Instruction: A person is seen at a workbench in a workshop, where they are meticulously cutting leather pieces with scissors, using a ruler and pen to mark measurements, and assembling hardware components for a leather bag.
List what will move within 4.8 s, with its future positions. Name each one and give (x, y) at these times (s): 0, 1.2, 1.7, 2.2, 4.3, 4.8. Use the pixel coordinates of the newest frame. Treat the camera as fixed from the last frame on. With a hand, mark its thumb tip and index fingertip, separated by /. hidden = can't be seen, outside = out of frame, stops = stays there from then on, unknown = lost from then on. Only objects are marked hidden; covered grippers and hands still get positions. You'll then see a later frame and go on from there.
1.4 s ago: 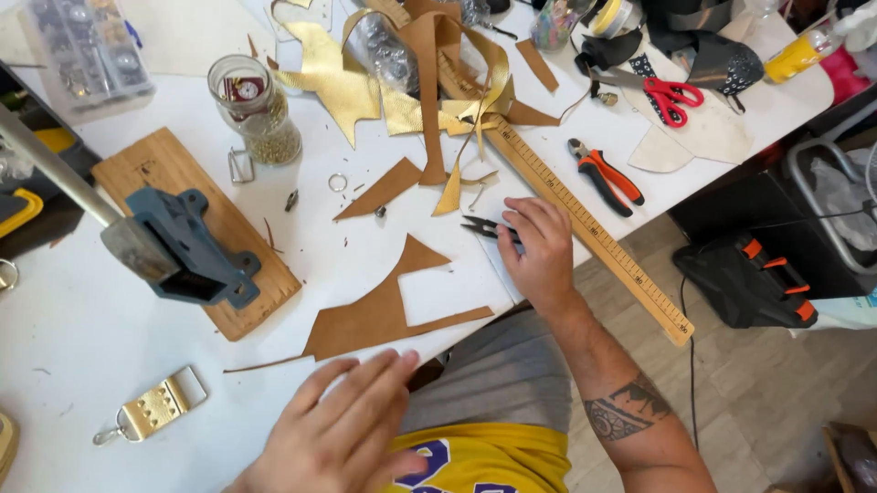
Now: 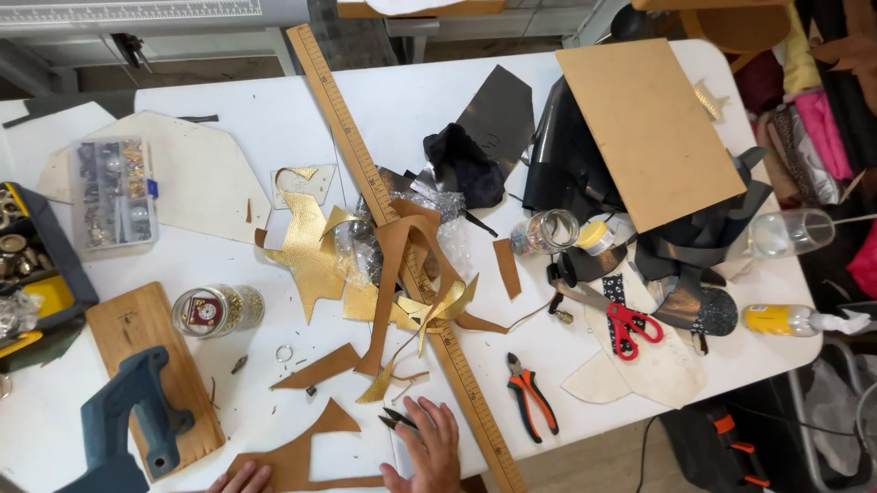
left hand: outside/(273, 476) outside (512, 467)/(497, 447) (499, 196)/(498, 169) (492, 178)/(482, 153) (491, 163)/(478, 139)
right hand: (382, 464)/(396, 432) (617, 479)/(608, 469) (678, 483)/(670, 474) (733, 321)/(713, 315) unknown

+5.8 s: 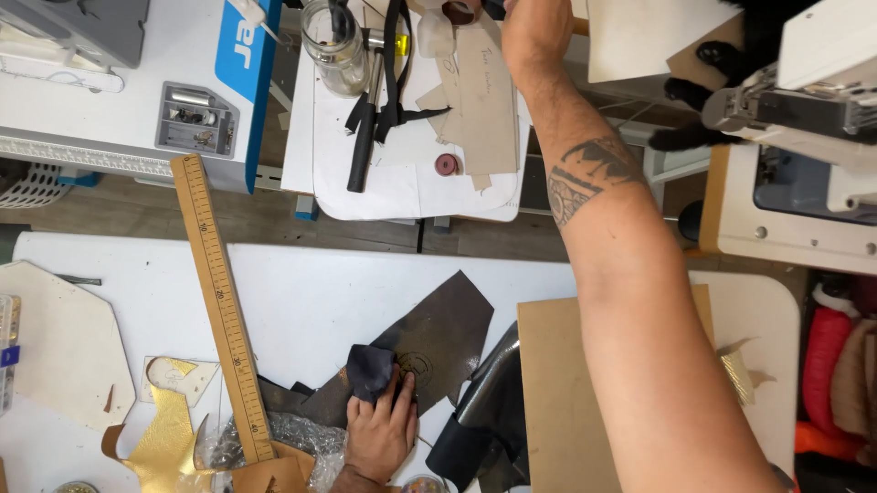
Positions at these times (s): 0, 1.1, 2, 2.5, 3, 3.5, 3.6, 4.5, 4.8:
left hand: (416, 407)/(411, 375) outside outside outside outside outside outside outside outside
right hand: (528, 16)/(515, 11) outside outside outside outside outside outside outside outside

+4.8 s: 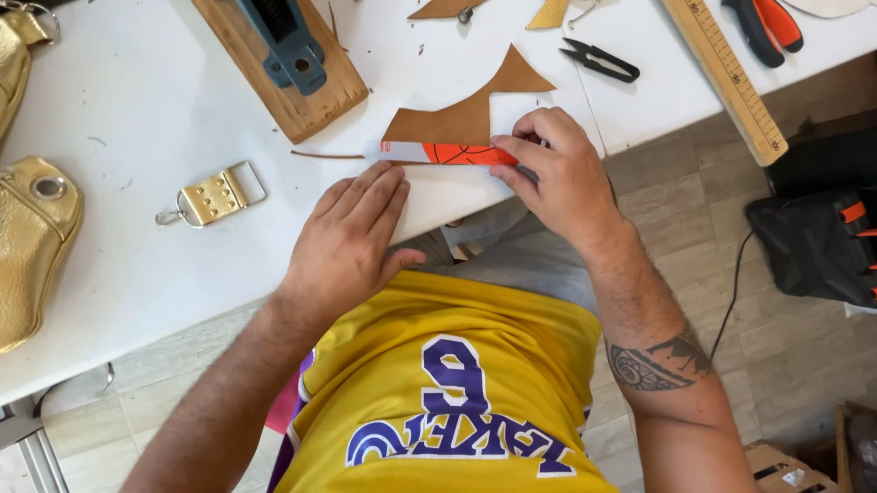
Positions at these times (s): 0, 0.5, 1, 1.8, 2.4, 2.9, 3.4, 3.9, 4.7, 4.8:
orange and white template strip: (445, 153) (442, 134) (443, 146) (444, 151) (445, 153) (444, 151) (445, 149) (449, 136) (461, 150) (461, 147)
left hand: (429, 259)/(408, 184) (388, 134)/(389, 127) (402, 138)/(406, 121) (397, 134)/(402, 130) (394, 142)/(401, 128) (391, 147)/(399, 117) (398, 127)/(407, 127) (399, 121)/(411, 125) (464, 229)/(443, 154) (464, 229)/(445, 153)
right hand: (496, 159)/(499, 145) (484, 134)/(488, 110) (485, 155)/(490, 140) (484, 166)/(491, 151) (499, 174)/(508, 149) (498, 170)/(504, 152) (504, 164)/(503, 152) (502, 151)/(505, 148) (572, 100)/(580, 90) (611, 66)/(615, 39)

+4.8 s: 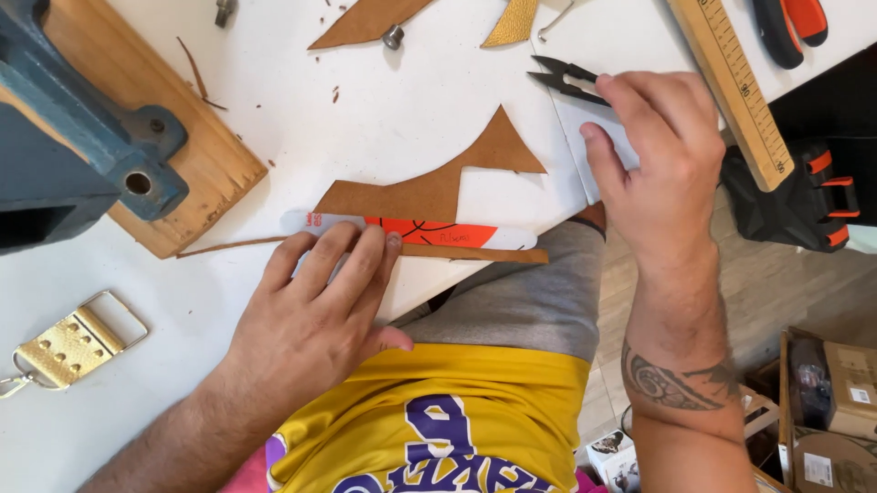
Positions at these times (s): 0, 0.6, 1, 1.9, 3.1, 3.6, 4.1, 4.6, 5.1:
orange and white template strip: (408, 230) (407, 235) (393, 237) (406, 239) (415, 235) (412, 244) (414, 249) (412, 245) (413, 242)
left hand: (422, 342)/(387, 240) (421, 347)/(387, 243) (418, 347)/(390, 240) (415, 339)/(387, 245) (422, 332)/(387, 239) (415, 339)/(383, 246) (410, 337)/(374, 258) (422, 331)/(384, 249) (423, 325)/(387, 250)
right hand: (595, 111)/(602, 80) (493, 187)/(492, 175) (422, 265)/(424, 253) (454, 270)/(445, 257) unknown

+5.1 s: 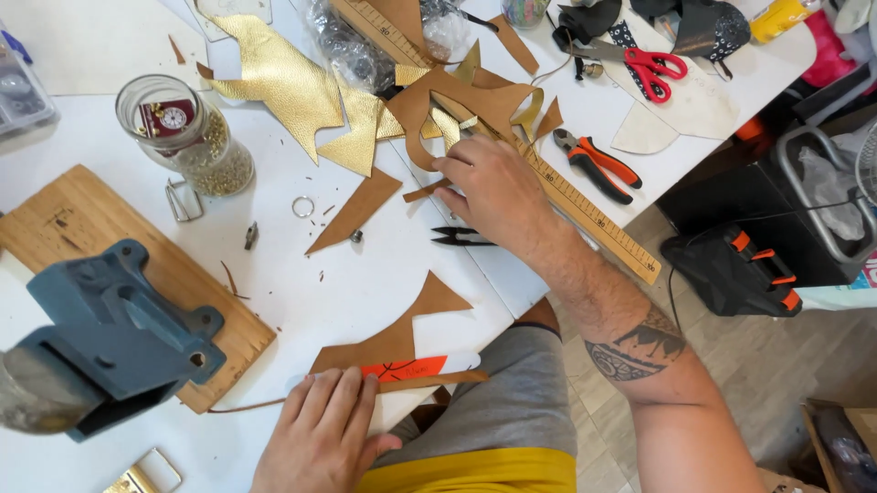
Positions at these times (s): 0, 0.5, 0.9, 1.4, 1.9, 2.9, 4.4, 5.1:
notched brown leather piece: (386, 345) (386, 345) (386, 345) (386, 345) (386, 345) (386, 345) (386, 345) (410, 355)
black pen: hidden hidden hidden hidden (493, 133) hidden hidden (471, 404)
long looped brown leather scrap: (459, 103) (469, 84) (491, 86) (417, 74) (467, 65) (431, 187) stops
angular gold leather scrap: (355, 140) (355, 140) (339, 103) (358, 65) (423, 16) (364, 84) hidden hidden
long wooden ruler: (432, 75) (432, 75) (432, 75) outside (464, 82) (613, 211) stops
crumpled clear plastic bag: (354, 52) (354, 52) (354, 52) (359, 6) (384, 1) (372, 29) hidden hidden
left hand: (404, 439)/(370, 380) (408, 438)/(372, 388) (403, 433)/(380, 391) (411, 441)/(382, 386) (407, 442)/(377, 386) (397, 433)/(369, 381) (393, 435)/(363, 384) (402, 439)/(375, 363)
right hand: (437, 190)/(438, 167) (377, 142)/(335, 63) (376, 68)/(369, 66) (401, 37)/(384, 32) outside (502, 186)/(492, 159) unknown

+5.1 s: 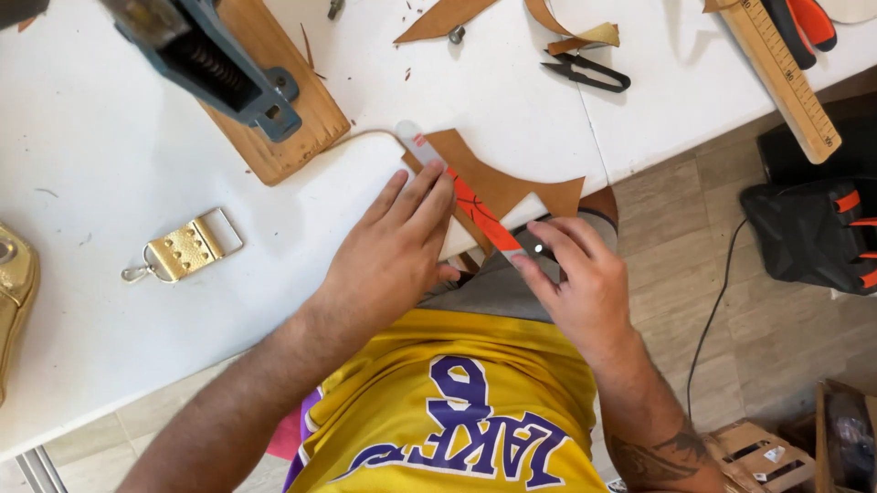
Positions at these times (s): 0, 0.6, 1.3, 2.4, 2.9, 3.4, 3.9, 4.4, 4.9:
orange and white template strip: (470, 205) (480, 185) (469, 175) (468, 173) (467, 174) (467, 175) (463, 160) (457, 149) (458, 127)
notched brown leather piece: (486, 192) (501, 184) (491, 173) stops
black pen: (545, 252) (513, 275) (495, 283) (491, 281) (490, 281) (490, 277) (484, 262) (486, 263) (480, 251)
left hand: (456, 276)/(449, 189) (445, 259)/(457, 166) (448, 251)/(460, 167) (451, 248)/(462, 174) (462, 232)/(461, 173) (459, 236)/(443, 162) (461, 239)/(447, 157) (458, 239)/(457, 160) (457, 236)/(462, 160)
right hand: (515, 254)/(529, 232) (488, 267)/(501, 248) (468, 272)/(489, 249) (467, 272)/(485, 248) (464, 270)/(486, 248) (471, 268)/(485, 246) (470, 253)/(482, 230) (477, 257)/(480, 233) (490, 241)/(477, 217)

